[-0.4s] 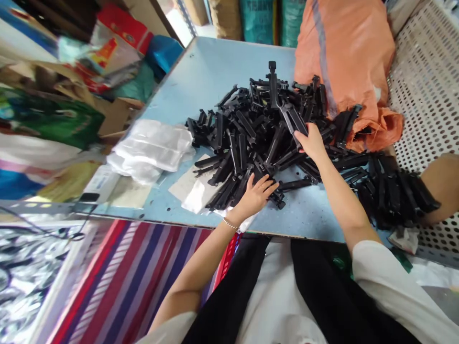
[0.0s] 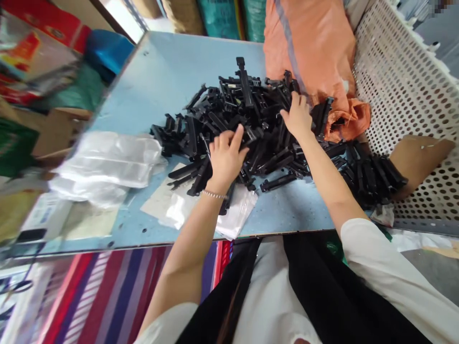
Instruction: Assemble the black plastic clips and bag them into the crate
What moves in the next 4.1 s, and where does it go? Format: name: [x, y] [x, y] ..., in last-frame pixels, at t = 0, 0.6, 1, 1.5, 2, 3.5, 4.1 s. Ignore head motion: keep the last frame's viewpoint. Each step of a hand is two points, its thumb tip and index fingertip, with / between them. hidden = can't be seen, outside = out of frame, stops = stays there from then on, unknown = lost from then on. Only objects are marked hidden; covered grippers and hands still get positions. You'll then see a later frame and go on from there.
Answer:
pile of black plastic clips: [240, 129] [247, 132] [241, 127] [231, 136] stops
black plastic clip: [278, 182] [276, 183] [268, 174] [267, 205] [252, 212] hidden hidden
black plastic clip: hidden hidden hidden hidden hidden [271, 208] [262, 207]
left hand: [248, 152]/[241, 131] [247, 122]/[231, 103] [252, 186]/[249, 174] [271, 196]/[271, 190] [260, 195]/[263, 194] [269, 199]/[277, 192] [255, 196]/[259, 188]
right hand: [279, 109]/[285, 96] [281, 189]/[274, 178] [276, 174]/[274, 169] [280, 198]/[276, 194] [269, 208]/[274, 212] [276, 199]/[280, 191] [265, 235]/[277, 232]

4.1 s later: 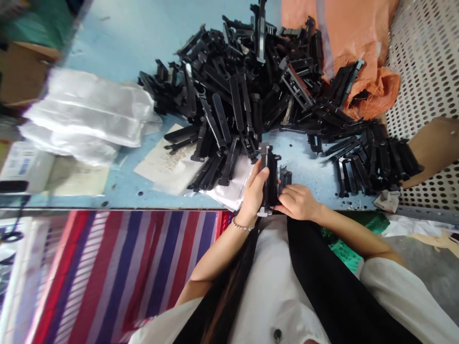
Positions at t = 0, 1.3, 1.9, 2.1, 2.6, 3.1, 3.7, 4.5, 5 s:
black plastic clip: hidden [279, 180] [268, 180] [257, 176] [262, 191] hidden hidden hidden hidden
black plastic clip: hidden hidden [286, 163] [286, 163] [286, 157] [276, 184] [259, 185] [262, 189] hidden
black plastic clip: hidden hidden hidden hidden hidden [280, 136] [280, 136] [280, 136] [278, 155]
left hand: [265, 166]/[268, 160] [283, 181]/[272, 160] [273, 176]/[264, 159] [259, 170]/[253, 161] [265, 180]/[256, 166] [288, 180]/[282, 160] [259, 164]/[269, 167] [263, 182]/[257, 168] [267, 178]/[265, 165]
right hand: [271, 209]/[282, 207] [290, 163]/[289, 170] [279, 189]/[280, 192] [266, 206]/[273, 207] [288, 162]/[288, 155] [296, 168]/[294, 173] [268, 210]/[276, 208] [294, 161]/[293, 160] [285, 166]/[284, 164]

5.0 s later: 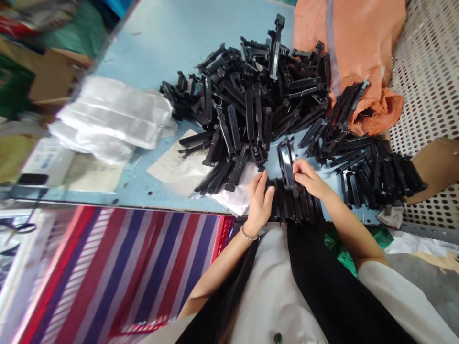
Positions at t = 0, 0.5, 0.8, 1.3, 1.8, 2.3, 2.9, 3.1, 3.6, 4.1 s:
pile of black plastic clips: [255, 100] [255, 100] [255, 100] [255, 100] [255, 100] [259, 94] [262, 97] [260, 98] [265, 94] [260, 101]
black plastic clip: [287, 164] [285, 194] [267, 188] [260, 196] hidden hidden hidden hidden hidden hidden
black plastic clip: hidden hidden hidden hidden [272, 188] [240, 115] [262, 98] [268, 105] [306, 132] [330, 200]
row of black plastic clips: [296, 203] [296, 203] [296, 203] [283, 199] [294, 201] stops
left hand: [273, 185]/[272, 173] [290, 185]/[285, 188] [271, 175]/[270, 178] [264, 184]/[261, 185] [255, 185]/[244, 169] [242, 175]/[224, 153] [243, 177]/[235, 160] [239, 169]/[238, 146] [253, 131]/[256, 103] [273, 225]/[277, 189]
right hand: [291, 175]/[290, 172] [290, 173]/[291, 178] [268, 218]/[276, 215] [299, 196]/[294, 186] [272, 206]/[269, 189] [237, 130]/[242, 126] [262, 119]/[265, 110] [266, 123]/[268, 115] [313, 140]/[306, 140] [338, 205]/[329, 203]

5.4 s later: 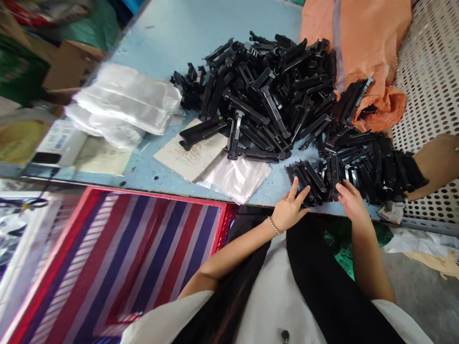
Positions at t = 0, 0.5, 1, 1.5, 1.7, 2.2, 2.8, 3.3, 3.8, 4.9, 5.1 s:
pile of black plastic clips: [265, 96] [265, 96] [265, 96] [265, 96] [265, 96] [265, 96] [265, 96] [265, 96] [265, 96] [260, 66] [255, 64]
row of black plastic clips: [316, 182] [300, 180] stops
black plastic clip: hidden [301, 172] [253, 183] [253, 184] [260, 186] [264, 185] [248, 187] [251, 180] [176, 248] hidden hidden
clear plastic bag: hidden [242, 176] [236, 181] [237, 179] [236, 179] [238, 178] [239, 179] [241, 170] [180, 255] [205, 221] hidden
left hand: [306, 210]/[307, 188] [236, 180]/[237, 183] [218, 178]/[222, 177] [228, 181]/[221, 177] [237, 182]/[229, 179] [240, 181]/[240, 183] [221, 179]/[229, 170] [238, 206]/[250, 192] [181, 245]/[187, 232] [154, 223]/[162, 216] [169, 187]/[159, 180]
right hand: [335, 185]/[335, 181] [311, 188]/[306, 178] [251, 199]/[252, 188] [259, 193]/[259, 185] [266, 195]/[265, 189] [270, 195]/[270, 189] [255, 200]/[252, 190] [254, 183]/[252, 182] [244, 196]/[231, 187] [256, 110]/[251, 95] [261, 122]/[255, 107]

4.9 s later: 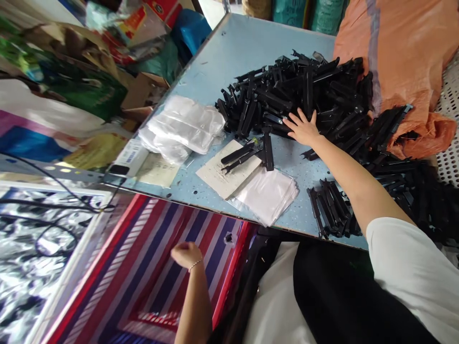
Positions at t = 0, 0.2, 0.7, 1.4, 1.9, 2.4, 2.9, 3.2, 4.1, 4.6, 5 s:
pile of black plastic clips: [298, 98] [296, 99] [302, 104] [298, 109] stops
black plastic clip: hidden hidden hidden [345, 195] [277, 218] [275, 209] [214, 245] hidden hidden hidden hidden
clear plastic bag: hidden hidden hidden [273, 195] [273, 192] [272, 200] [201, 242] hidden hidden hidden hidden
black plastic clip: hidden hidden hidden hidden [319, 214] [319, 214] [320, 212] [323, 210] [283, 211] [303, 206] [286, 217]
clear plastic bag: hidden hidden hidden hidden hidden hidden [268, 193] [268, 193] [275, 192] [293, 189] [279, 199]
left hand: [188, 235]/[194, 228] [208, 205]/[200, 198] [281, 164]/[277, 145] [269, 196]/[263, 197] [253, 199]/[259, 192] [275, 236]/[294, 221] [222, 252]/[225, 251] [251, 233]/[248, 239] [261, 196]/[273, 187] [276, 225]/[288, 218] [278, 242]/[276, 222]
right hand: [287, 134]/[283, 121] [292, 146]/[287, 132] [320, 153]/[315, 137] [342, 210]/[340, 211] [285, 234]/[286, 236] [276, 221]/[279, 225] [329, 222]/[332, 216] [330, 219]/[327, 214] [287, 216]/[283, 217] [299, 217]/[293, 218] [289, 226]/[289, 216]

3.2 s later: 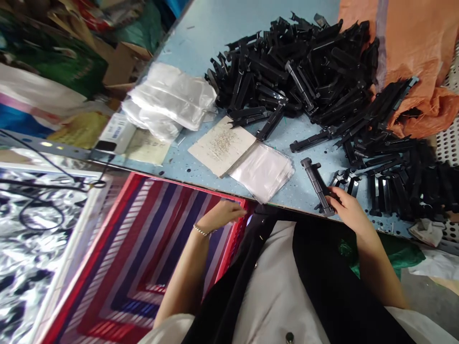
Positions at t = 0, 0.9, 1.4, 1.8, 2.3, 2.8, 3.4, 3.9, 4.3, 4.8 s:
black plastic clip: [318, 186] [277, 186] [297, 179] [279, 190] [285, 178] [207, 234] hidden hidden hidden hidden
clear plastic bag: [263, 171] [270, 169] [287, 164] [273, 175] [285, 164] [215, 237] hidden hidden hidden hidden
black plastic clip: hidden hidden hidden hidden [333, 192] [332, 192] [313, 185] [299, 186] [284, 177] [224, 230]
clear plastic bag: hidden hidden hidden hidden hidden [264, 172] [264, 172] [266, 172] [267, 171] [217, 218]
left hand: [246, 210]/[244, 216] [255, 172]/[268, 163] [270, 199]/[280, 188] [272, 214]/[269, 192] [294, 225]/[285, 189] [204, 245]/[207, 243] [259, 200]/[258, 203] [259, 172]/[259, 171] [267, 196]/[281, 182] [234, 233]/[238, 228]
right hand: [324, 196]/[322, 191] [282, 192]/[277, 194] [293, 191]/[288, 193] [283, 200]/[283, 191] [290, 192]/[291, 184] [329, 200]/[333, 195] [319, 197]/[319, 194] [299, 198]/[298, 203] [286, 187]/[283, 195] [338, 198]/[338, 191]

